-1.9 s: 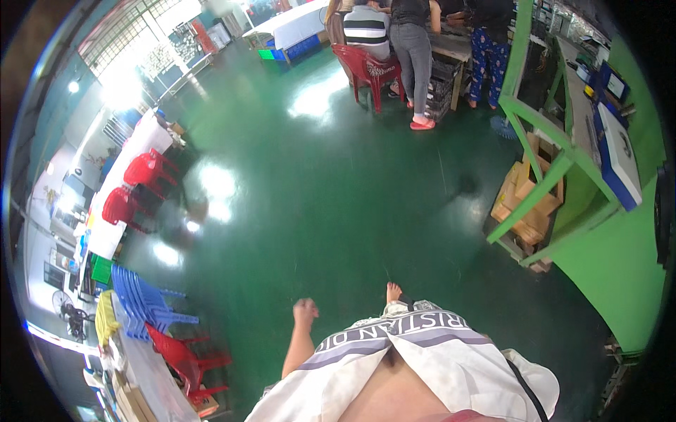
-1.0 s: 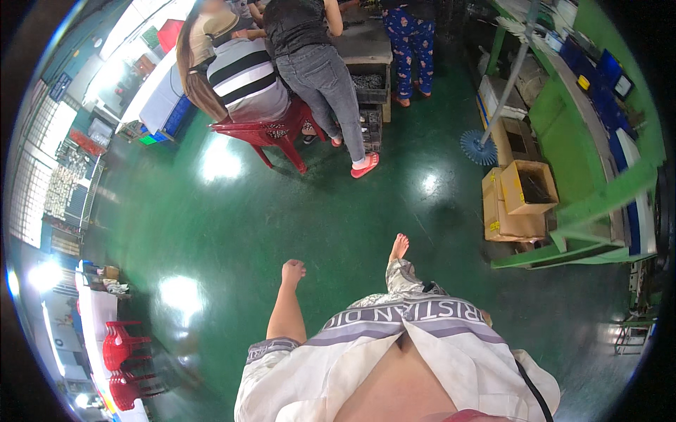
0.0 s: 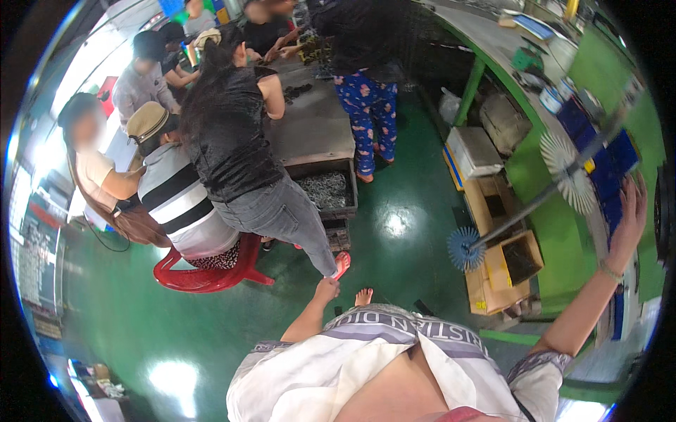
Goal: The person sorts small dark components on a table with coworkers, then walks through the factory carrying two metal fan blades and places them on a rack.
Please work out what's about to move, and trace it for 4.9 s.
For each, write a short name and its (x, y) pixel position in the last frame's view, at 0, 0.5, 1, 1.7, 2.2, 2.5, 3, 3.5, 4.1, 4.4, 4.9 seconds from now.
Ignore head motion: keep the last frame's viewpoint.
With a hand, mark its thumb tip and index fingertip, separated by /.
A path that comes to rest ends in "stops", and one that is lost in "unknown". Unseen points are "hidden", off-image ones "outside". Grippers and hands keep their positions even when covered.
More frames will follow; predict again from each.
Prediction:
left hand: (338, 284)/(339, 288) (330, 308)/(330, 306) (357, 264)/(356, 265) (342, 197)/(342, 200) (330, 155)/(324, 154) (319, 152)/(301, 150) (300, 142)/(285, 150) (299, 136)/(284, 142) (280, 122)/(275, 115) (306, 142)/(291, 134) (305, 131)/(291, 124)
right hand: (633, 189)/(634, 173) (582, 158)/(601, 146) (452, 254)/(453, 242) (449, 219)/(449, 218) (406, 145)/(408, 144) (359, 129)/(350, 124) (323, 130)/(320, 118) (320, 126)/(317, 116) stops

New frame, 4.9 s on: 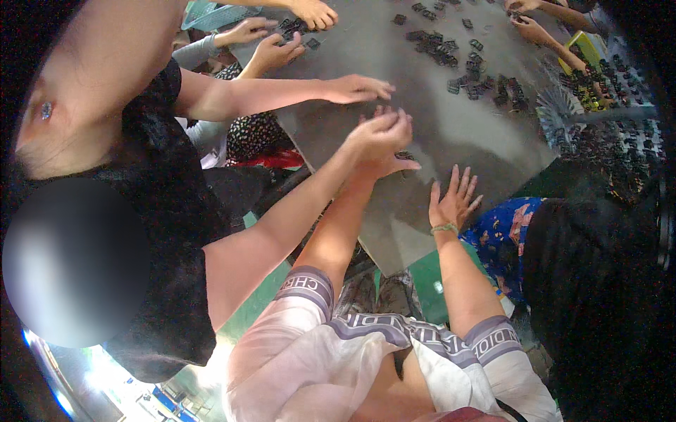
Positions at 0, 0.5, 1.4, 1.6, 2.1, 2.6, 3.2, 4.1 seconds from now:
pile of small wire hooks: (402, 161) (375, 190) hidden hidden hidden hidden hidden hidden
bunch of black clips: hidden hidden hidden hidden (497, 90) (463, 94) (449, 112) (441, 121)
left hand: (408, 159)/(406, 126) (390, 153)/(375, 125) (369, 225)/(377, 216) (351, 234)/(352, 225) (391, 185)/(380, 162) (392, 188)/(380, 163) (393, 191)/(381, 165) (391, 195)/(378, 169)

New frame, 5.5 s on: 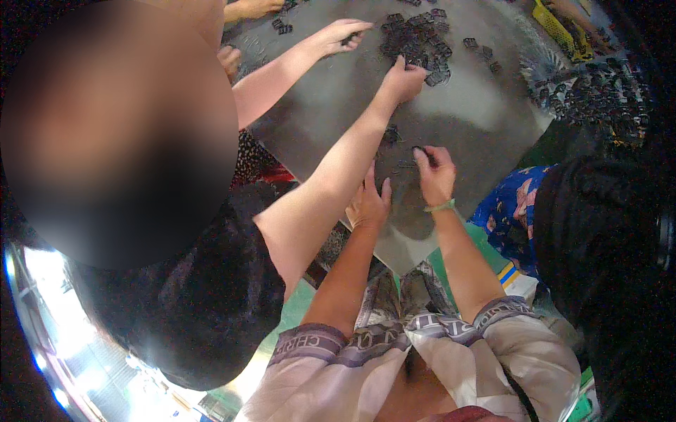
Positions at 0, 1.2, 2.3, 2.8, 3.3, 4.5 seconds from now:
small black clip: (425, 154) (426, 170) (426, 170) (437, 174) (422, 179) hidden
small black clip: (392, 135) (392, 150) (398, 168) hidden hidden hidden
left hand: (387, 183)/(369, 161) (406, 156)/(395, 148) (409, 175)/(408, 171) (437, 184)/(433, 169) (361, 168)/(348, 157) (419, 184)/(424, 160)
right hand: (417, 155)/(422, 149) (450, 160)/(467, 142) (451, 162)/(468, 144) (451, 161)/(466, 144) (450, 160)/(466, 143) (443, 170)/(454, 146)

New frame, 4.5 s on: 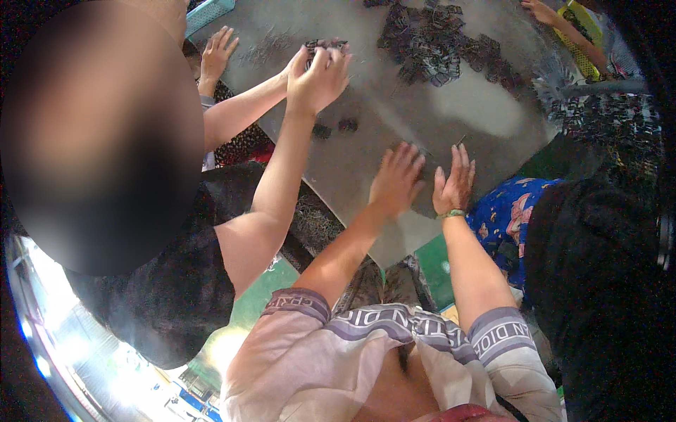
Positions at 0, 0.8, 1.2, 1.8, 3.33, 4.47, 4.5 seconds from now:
left hand: (415, 180)/(423, 157) (406, 84)/(407, 70) (417, 133)/(404, 134) (416, 133)/(415, 118) (435, 180)/(448, 162) (407, 183)/(406, 165) (406, 183)/(405, 165)
right hand: (440, 169)/(455, 147) (433, 165)/(460, 143) (436, 162)/(460, 141) (438, 161)/(459, 141) (445, 167)/(469, 148) (432, 64)/(440, 54) (438, 63)/(446, 54)

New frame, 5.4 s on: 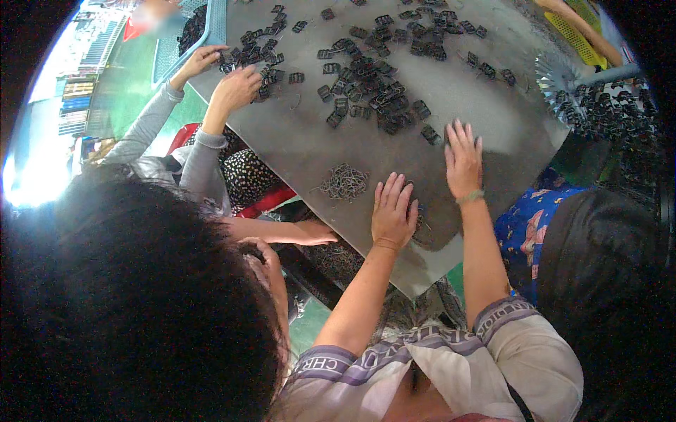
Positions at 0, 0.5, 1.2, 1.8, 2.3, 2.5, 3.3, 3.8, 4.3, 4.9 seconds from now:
left hand: (412, 203)/(410, 186) (412, 201)/(409, 185) (427, 228)/(424, 209) (442, 235)/(443, 202) (397, 237)/(400, 218) (358, 257)/(358, 244) (448, 154)/(431, 126) (449, 93)/(444, 76) (425, 120)/(421, 109) (421, 167)/(419, 162)
right hand: (449, 146)/(450, 127) (445, 156)/(453, 134) (452, 188)/(465, 166) (475, 180)/(492, 167) (478, 178)/(496, 168) (477, 179)/(496, 169) (474, 186)/(497, 174) (447, 195)/(482, 171) (448, 191)/(480, 168) (451, 188)/(480, 166)

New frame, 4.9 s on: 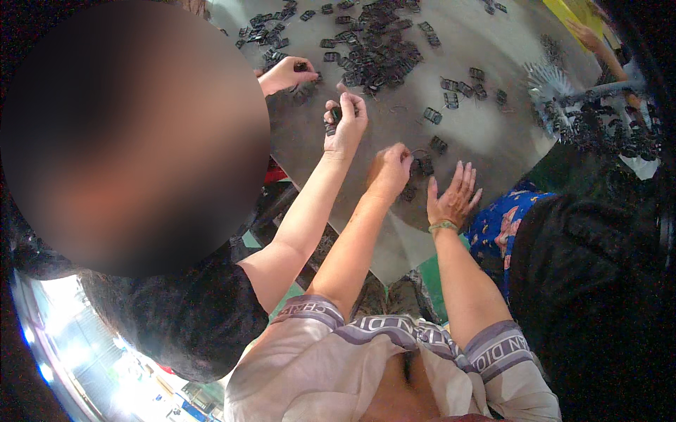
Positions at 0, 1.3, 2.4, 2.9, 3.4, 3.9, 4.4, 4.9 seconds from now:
small black clip: hidden hidden (381, 104) (393, 120) hidden hidden hidden hidden
left hand: (410, 159)/(408, 155) (419, 119)/(413, 109) (381, 104)/(376, 110) (395, 111)/(386, 117) (426, 149)/(422, 136) (407, 135)/(405, 121) (392, 140)/(384, 136) (386, 135)/(378, 135)

